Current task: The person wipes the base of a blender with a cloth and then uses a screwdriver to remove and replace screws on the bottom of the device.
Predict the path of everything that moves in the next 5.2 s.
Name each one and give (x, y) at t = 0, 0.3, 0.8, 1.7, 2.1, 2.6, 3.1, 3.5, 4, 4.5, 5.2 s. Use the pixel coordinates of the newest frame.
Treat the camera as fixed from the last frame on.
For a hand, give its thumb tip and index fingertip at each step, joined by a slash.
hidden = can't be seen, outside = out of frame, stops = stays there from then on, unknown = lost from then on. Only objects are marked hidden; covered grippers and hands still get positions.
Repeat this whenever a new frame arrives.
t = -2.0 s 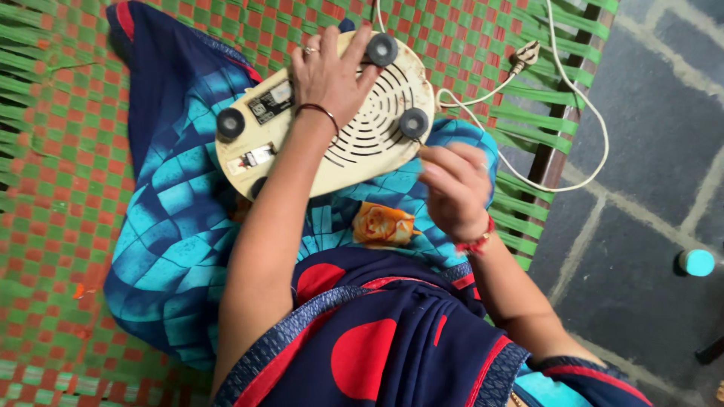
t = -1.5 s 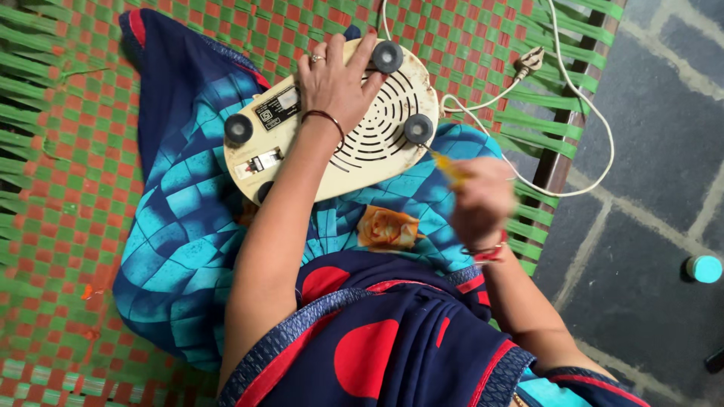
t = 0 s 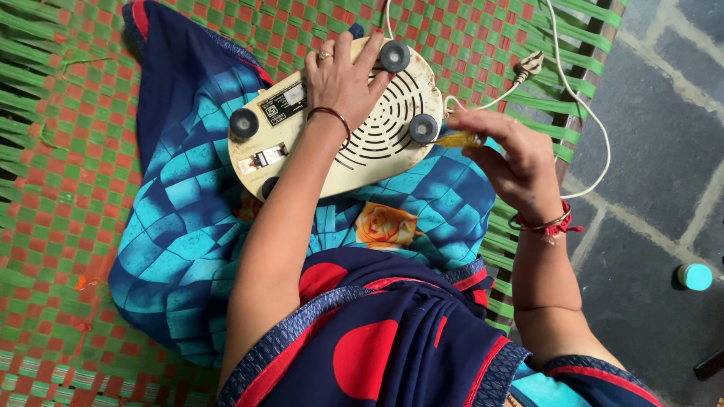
cream blender base: (336, 120) (336, 121) (335, 133) (342, 184) (345, 181) (342, 178) (339, 180) stops
yellow screwdriver: (457, 140) (456, 140) (505, 143) (491, 130) (475, 140) (449, 143) (449, 138) (454, 133) (446, 134) (439, 132) (428, 130)
left hand: (386, 76)/(378, 32) (387, 75)/(379, 32) (384, 90)/(378, 45) (383, 158)/(400, 142) (391, 160)/(413, 151) (396, 158)/(411, 145) (396, 155)/(412, 143) (392, 155)/(412, 142) (393, 156)/(410, 142) (406, 164)/(386, 123) (407, 158)/(387, 113)
right hand: (458, 153)/(467, 130) (460, 155)/(459, 126) (499, 160)/(511, 133) (505, 137)/(538, 109) (489, 146)/(515, 121) (463, 146)/(468, 131) (465, 133)/(460, 123) (474, 123)/(475, 111) (466, 129)/(463, 117) (433, 144)/(429, 133) (434, 150)/(425, 125)

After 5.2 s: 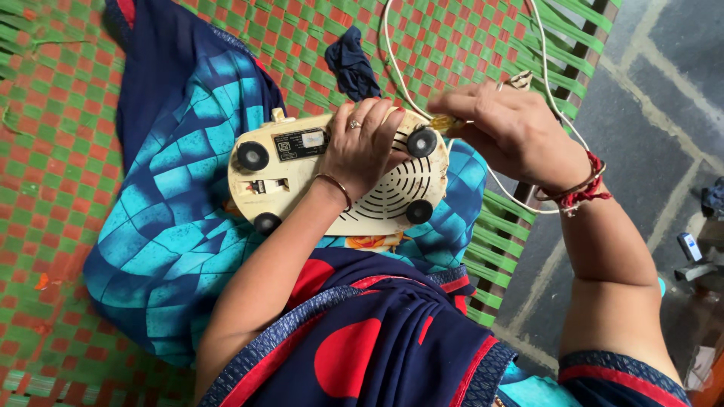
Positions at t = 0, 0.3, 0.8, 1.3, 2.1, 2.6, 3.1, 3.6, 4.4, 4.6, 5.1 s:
yellow screwdriver: (445, 122) (446, 123) (444, 125) (455, 123) (442, 106) (433, 96) (455, 109) (477, 123) (455, 148) (456, 148) (466, 148)
left hand: (411, 155)/(397, 108) (410, 157)/(406, 116) (411, 154)/(402, 113) (409, 149)/(403, 111) (412, 144)/(401, 106) (407, 145)/(400, 103) (409, 148)/(409, 110) (396, 145)/(424, 126) (392, 163)/(418, 149) stops
right hand: (448, 143)/(444, 117) (447, 134)/(442, 109) (446, 139)/(451, 116) (455, 140)/(444, 118) (449, 92)/(434, 89) (438, 42)/(439, 61) (358, 143)/(377, 112) (483, 132)/(511, 89) (472, 158)/(480, 146) (471, 159)/(480, 148) (461, 170)/(489, 140)

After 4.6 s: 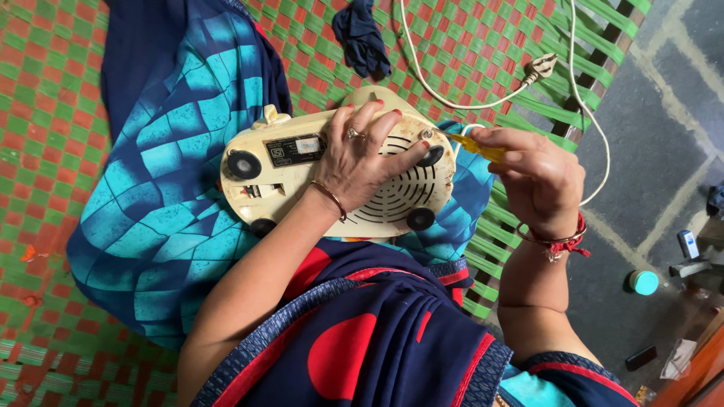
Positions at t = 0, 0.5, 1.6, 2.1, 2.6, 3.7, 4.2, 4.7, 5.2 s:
cream blender base: (338, 173) (339, 172) (338, 173) (339, 172) (340, 171) (338, 170) (333, 171) (332, 172) (325, 160)
yellow screwdriver: (475, 147) (486, 147) (494, 137) (485, 146) (478, 148) (473, 141) (473, 140) (466, 118) (464, 103)
left hand: (398, 150)/(429, 140) (398, 150)/(427, 140) (394, 145)/(424, 140) (394, 148)/(426, 139) (397, 145)/(427, 139) (394, 148)/(424, 138) (407, 155)/(401, 108) (407, 147)/(407, 101) (402, 136)/(402, 86)
right hand: (490, 160)/(505, 151) (476, 170)/(515, 143) (478, 152)/(538, 127) (472, 160)/(532, 135) (459, 154)/(506, 133) (463, 153)/(513, 130) (485, 149)/(496, 124) (480, 127)/(492, 87) (476, 108)/(491, 83)

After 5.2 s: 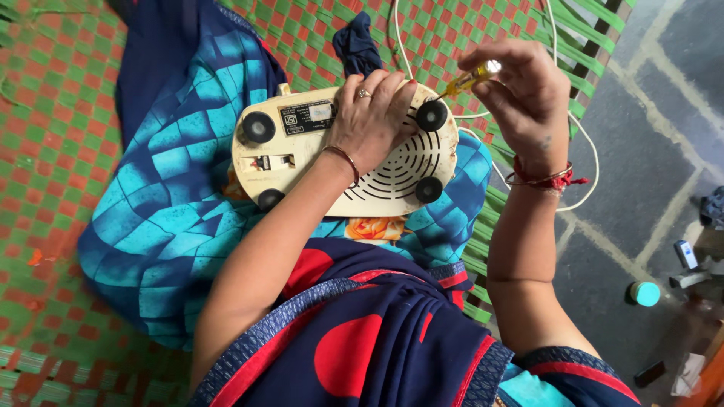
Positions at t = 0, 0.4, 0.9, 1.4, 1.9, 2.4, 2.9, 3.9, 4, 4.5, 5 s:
cream blender base: (345, 151) (348, 151) (350, 151) (350, 149) (351, 148) (351, 148) (351, 147) (353, 147) (351, 147) (364, 134) (379, 123)
yellow screwdriver: (466, 80) (474, 76) (469, 86) (475, 79) (464, 79) (461, 70) (439, 79) (472, 74) (468, 80) (476, 77) (416, 142)
left hand: (413, 129)/(412, 81) (411, 128)/(411, 82) (408, 132)/(410, 84) (411, 127)/(413, 82) (412, 127)/(414, 79) (413, 125)/(413, 80) (417, 126)/(413, 77) (416, 122)/(415, 75) (416, 121)/(414, 73) (430, 107)/(418, 58) (424, 75)/(430, 47)
right hand: (477, 85)/(487, 60) (491, 75)/(498, 44) (481, 92)/(482, 52) (476, 90)/(482, 57) (466, 82)/(483, 48) (457, 65)/(478, 43) (439, 89)/(443, 46) (460, 72)/(484, 25) (454, 84)/(470, 32) (462, 73)/(485, 54) (441, 108)/(434, 95)

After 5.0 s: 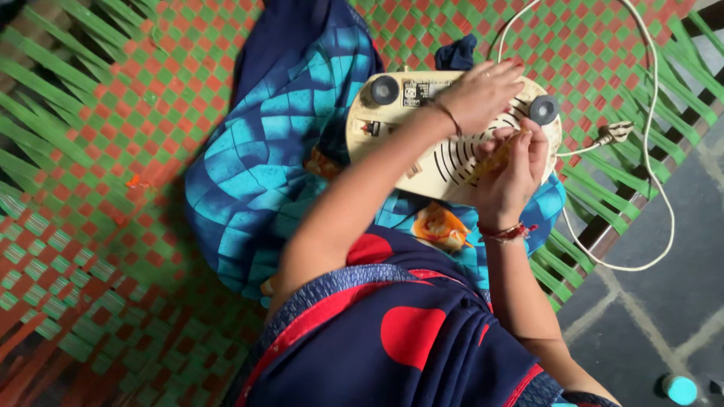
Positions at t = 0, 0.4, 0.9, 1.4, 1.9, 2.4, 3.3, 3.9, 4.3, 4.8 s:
cream blender base: (452, 136) (465, 133) (478, 146) stops
yellow screwdriver: (493, 161) (505, 152) (507, 94) (434, 85) (432, 86) (433, 89) (459, 87) (435, 92) (433, 89) (430, 75)
left hand: (511, 103)/(526, 78) (387, 75)/(387, 63) (379, 98)/(406, 89) (388, 98)/(410, 86) (388, 97)/(411, 86) (390, 96)/(412, 86) (417, 107)/(412, 87) (443, 133)/(412, 93) stops
right hand: (529, 134)/(525, 121) (543, 127)/(538, 119) (563, 105)/(595, 75) (459, 81)/(457, 63) (445, 86)/(450, 64) (444, 91)/(453, 73) (478, 85)/(494, 73) (450, 94)/(455, 71) (446, 89)/(450, 69) (442, 75)/(448, 44)

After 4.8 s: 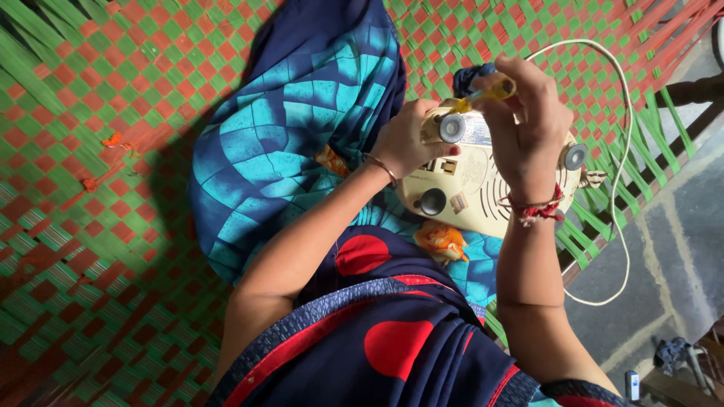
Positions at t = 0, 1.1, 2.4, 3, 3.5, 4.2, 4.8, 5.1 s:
yellow screwdriver: (477, 97) (462, 103) hidden (475, 97) (466, 106) (468, 99) (442, 127) (468, 102)
left hand: (459, 155)/(436, 108) (451, 153)/(431, 110) (440, 150)/(431, 113) (447, 154)/(426, 106) (453, 154)/(429, 108) (451, 154)/(429, 109) stops
right hand: (488, 99)/(504, 70) (444, 120)/(447, 92) (434, 122)/(448, 101) (475, 100)/(486, 84) (464, 112)/(470, 91) (452, 107)/(469, 81) (437, 148)/(436, 115) (451, 112)/(476, 89)

